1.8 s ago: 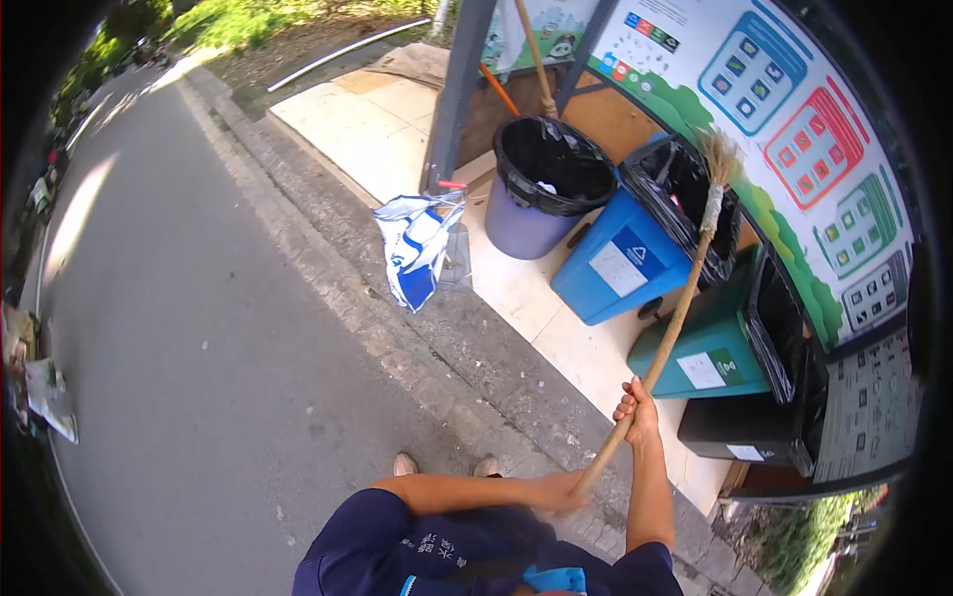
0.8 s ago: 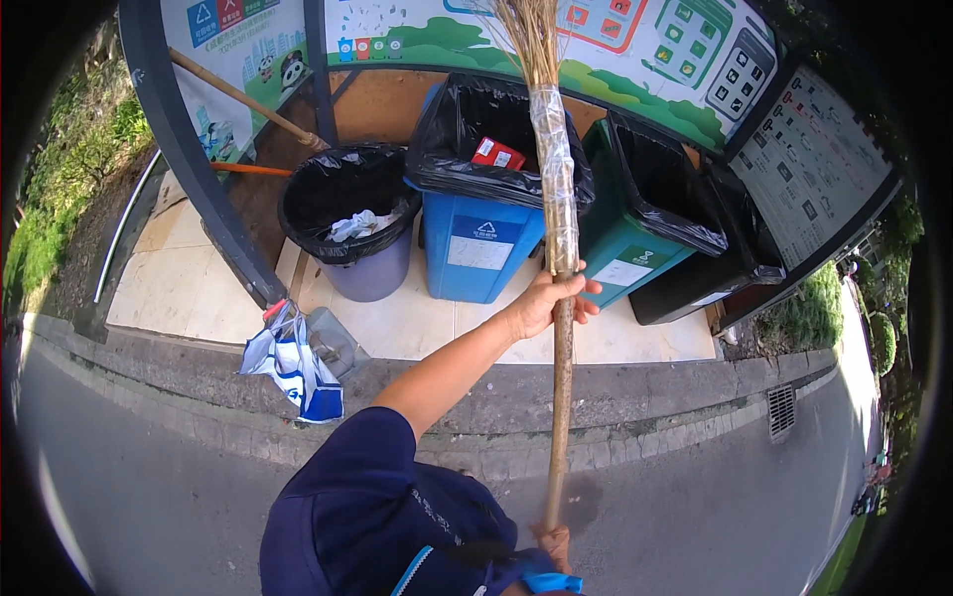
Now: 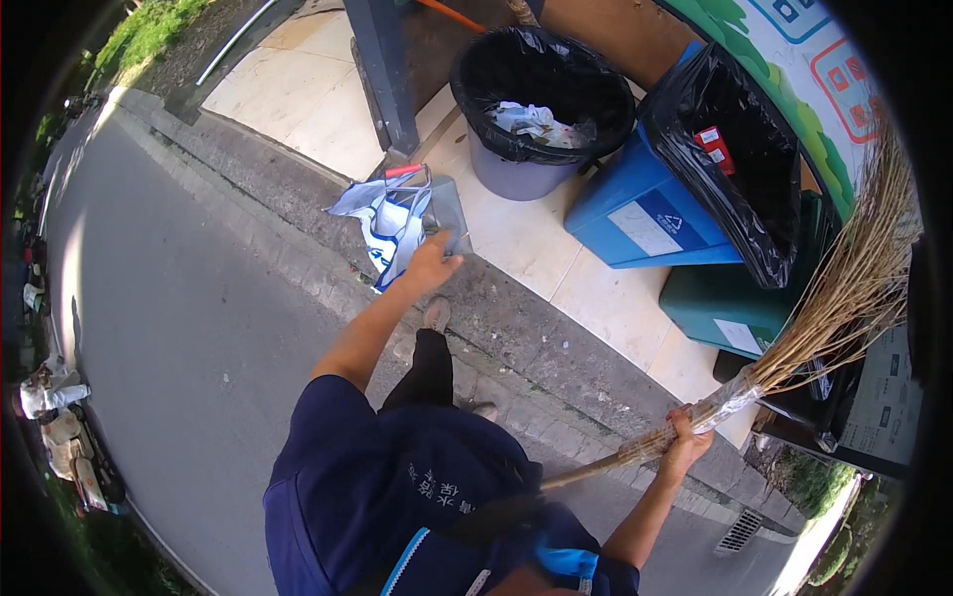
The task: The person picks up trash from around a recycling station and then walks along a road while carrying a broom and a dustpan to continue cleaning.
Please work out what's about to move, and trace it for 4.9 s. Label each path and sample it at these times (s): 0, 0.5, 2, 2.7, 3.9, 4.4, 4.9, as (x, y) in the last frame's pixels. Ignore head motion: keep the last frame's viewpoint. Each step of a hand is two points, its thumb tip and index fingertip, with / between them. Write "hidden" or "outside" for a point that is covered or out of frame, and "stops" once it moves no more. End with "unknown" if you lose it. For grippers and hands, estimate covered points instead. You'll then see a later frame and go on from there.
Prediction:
straw broom with wooden handle: (744, 390) (755, 378) (710, 350) (713, 350) (770, 205) (510, 120) (304, 203)
metal dustpan with blue and white bag on its red handle: (410, 221) (415, 229) (504, 35) (506, 25) (476, 107) (331, 309) (278, 433)
left hand: (460, 264)/(449, 235) (400, 208)/(393, 200) outside (677, 7)/outside unknown
right hand: (680, 413)/(691, 407) (704, 371)/(715, 371) (674, 329)/(681, 338) (678, 321)/(681, 328) (693, 270)/(705, 258) (498, 322)/(510, 299) (356, 276)/(360, 254)

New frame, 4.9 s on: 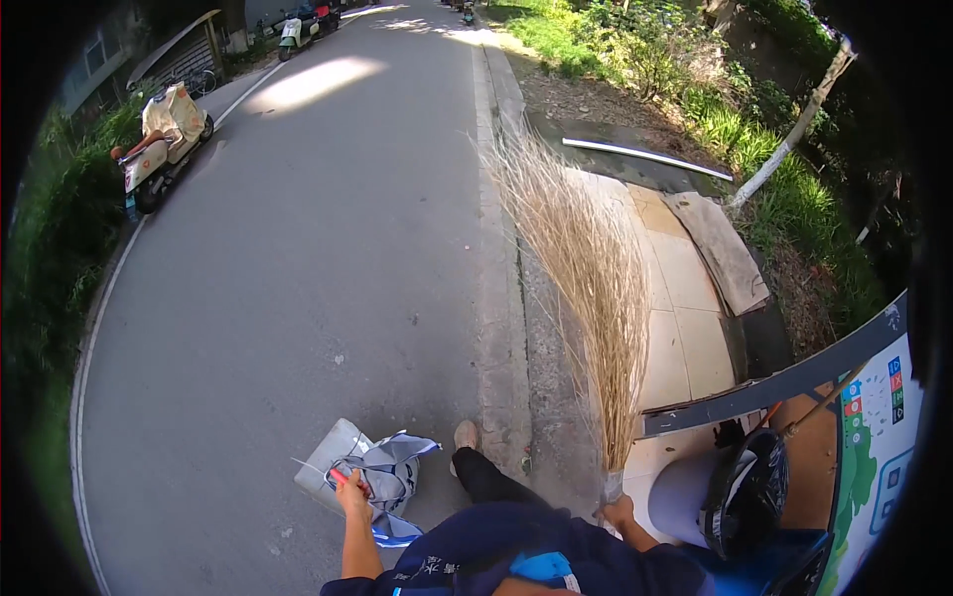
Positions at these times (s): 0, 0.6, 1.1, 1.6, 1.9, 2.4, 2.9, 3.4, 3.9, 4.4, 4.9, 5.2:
straw broom with wooden handle: (615, 432) (468, 207) (454, 161) (458, 102) (470, 85) (493, 69) (510, 71) (512, 50) (511, 51) (505, 34) (474, 32) (495, 33)
metal dustpan with blue and white bag on its red handle: (357, 469) (328, 355) (360, 231) (388, 147) (399, 134) (411, 105) (429, 83) (445, 69) (447, 57) (450, 51) (447, 37) (445, 38)
left hand: (354, 469)/(352, 478) (272, 341)/(275, 351) (319, 234)/(322, 239) (351, 139)/(355, 142) (365, 127)/(367, 129) (385, 96)/(386, 98) (408, 74)/(408, 75) (423, 60)/(425, 60) (430, 50)/(432, 50) (432, 44)/(433, 44) (433, 30)/(434, 30) (433, 33)/(434, 33)
right hand: (594, 515)/(604, 501) (485, 231)/(486, 245) (467, 172)/(463, 185) (467, 111)/(466, 118) (474, 92)/(473, 98) (494, 72)/(494, 77) (507, 73)/(509, 77) (511, 52)/(511, 55) (510, 51)/(511, 53) (504, 34)/(505, 37) (477, 33)/(476, 35) (494, 33)/(493, 35)

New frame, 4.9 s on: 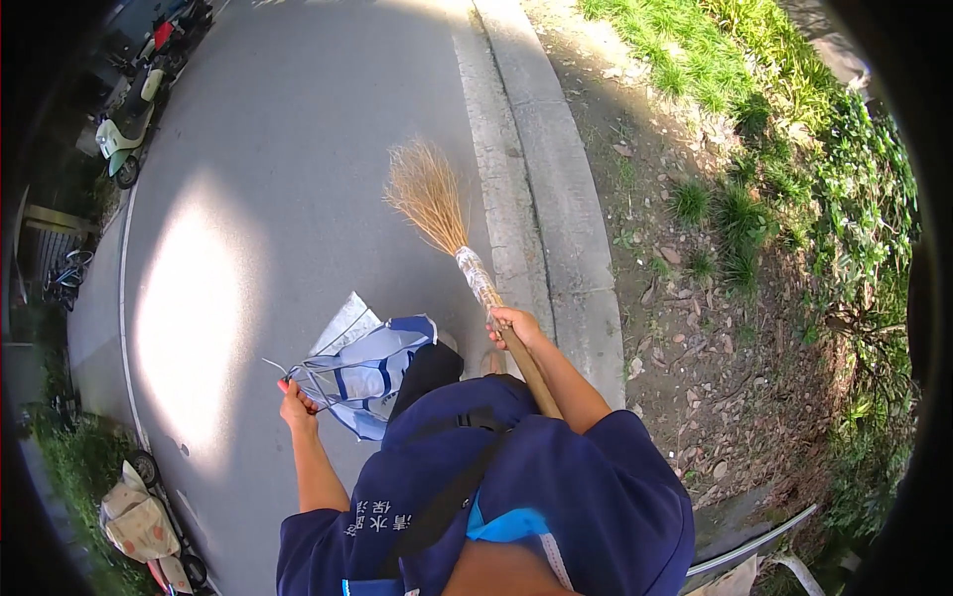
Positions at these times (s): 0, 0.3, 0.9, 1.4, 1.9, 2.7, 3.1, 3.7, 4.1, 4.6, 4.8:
straw broom with wooden handle: (474, 271) (575, 206) (524, 71) (497, 21) (497, 11) (488, 13) (494, 4) (483, 1) outside outside outside
metal dustpan with blue and white bag on its red handle: (362, 362) (348, 275) (362, 164) (359, 54) (369, 38) (372, 40) (370, 40) (375, 33) (387, 7) outside outside
left hand: (291, 379)/(295, 391) (295, 294)/(297, 302) (307, 161)/(310, 168) (312, 50)/(316, 61) (367, 37)/(364, 45) (381, 35)/(378, 42) (382, 35)/(379, 42) (368, 26)/(365, 33) (366, 0)/(363, 8) outside outside
right hand: (495, 312)/(492, 316) (577, 236)/(571, 249) (529, 91)/(524, 101) (496, 38)/(513, 40) (508, 23)/(513, 12) outside outside outside outside outside outside

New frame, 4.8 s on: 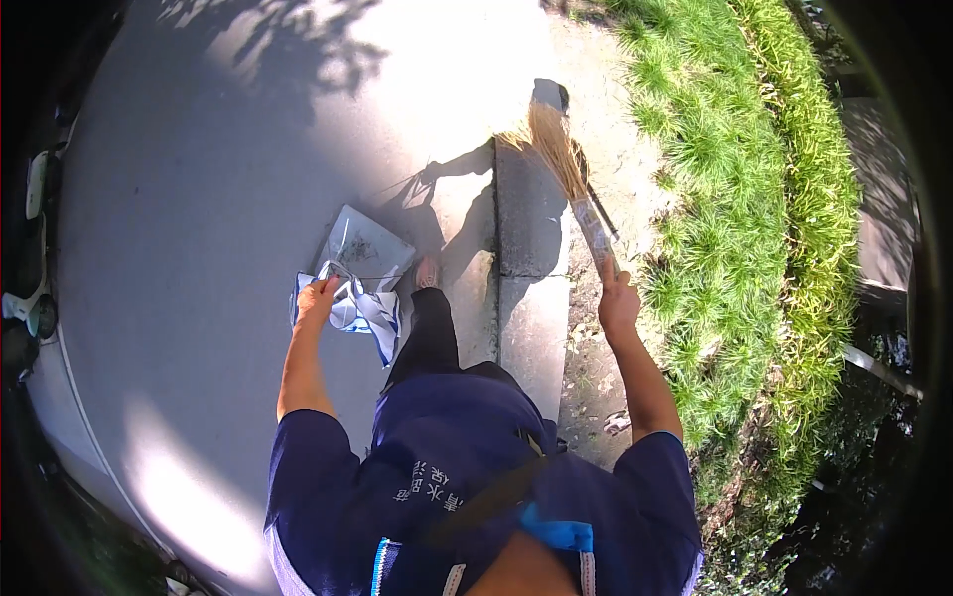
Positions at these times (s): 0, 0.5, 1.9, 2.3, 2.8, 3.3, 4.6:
straw broom with wooden handle: (585, 213) (615, 221) (518, 186) (502, 140) (609, 9) outside outside
metal dustpan with blue and white bag on its red handle: (357, 276) (348, 234) (339, 229) (353, 219) (315, 135) (326, 13) outside
left hand: (333, 278)/(330, 283) (348, 226)/(344, 231) (353, 231)/(349, 238) (318, 218)/(314, 230) (272, 119)/(267, 132) (297, 11)/(291, 22) outside
right hand: (613, 297)/(614, 260) (671, 336)/(675, 293) (580, 288)/(580, 256) (533, 193)/(531, 182) (612, 37)/(607, 43) outside outside

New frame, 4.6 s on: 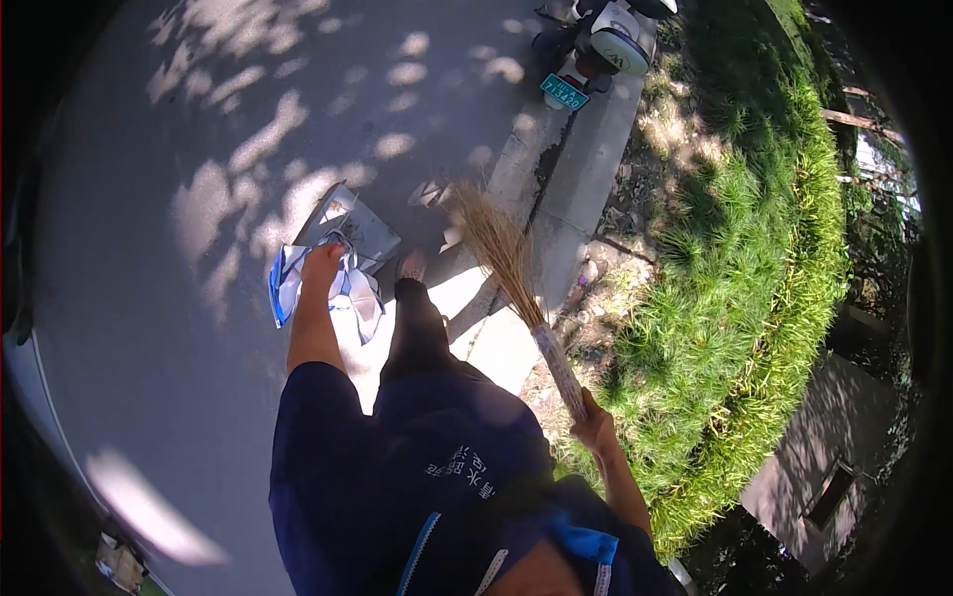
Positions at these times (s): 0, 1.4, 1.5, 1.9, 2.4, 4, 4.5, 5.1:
straw broom with wooden handle: (541, 331) (559, 81) (559, 52) outside outside outside hidden hidden
metal dustpan with blue and white bag on its red handle: (340, 250) (355, 204) (355, 189) (359, 84) outside outside outside hidden
left hand: (341, 250)/(333, 249) (300, 199)/(290, 210) (293, 183)/(284, 194) (284, 80)/(274, 88) outside unknown
right hand: (574, 426)/(587, 390) (612, 175)/(588, 168) (609, 143)/(585, 141) (579, 28)/(559, 30) outside outside unknown

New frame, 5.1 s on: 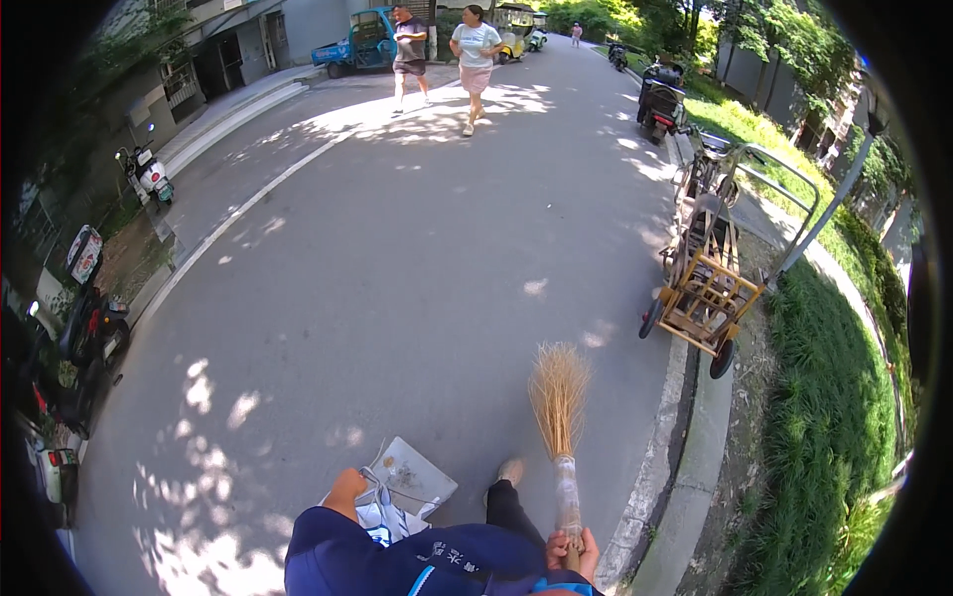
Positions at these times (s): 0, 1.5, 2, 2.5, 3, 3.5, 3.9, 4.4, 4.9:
straw broom with wooden handle: (564, 465) (594, 175) (608, 149) (605, 124) (588, 108) (588, 98) (579, 91) (568, 81) (562, 76)
metal dustpan with blue and white bag on its red handle: (396, 492) (503, 225) (531, 186) (542, 163) (534, 144) (537, 134) (536, 116) (529, 108) (529, 96)
left hand: (361, 478)/(356, 479) (473, 210)/(468, 212) (511, 177)/(508, 180) (522, 154)/(519, 155) (516, 134)/(514, 136) (521, 126)/(519, 128) (522, 107)/(519, 107) (516, 101)/(514, 102) (519, 92)/(518, 94)
right hand: (588, 529)/(564, 533) (605, 190)/(597, 194) (617, 157)/(612, 162) (612, 131)/(607, 133) (596, 113)/(593, 116) (594, 101)/(591, 104) (582, 93)/(580, 95) (573, 83)/(571, 85) (568, 77)/(566, 78)

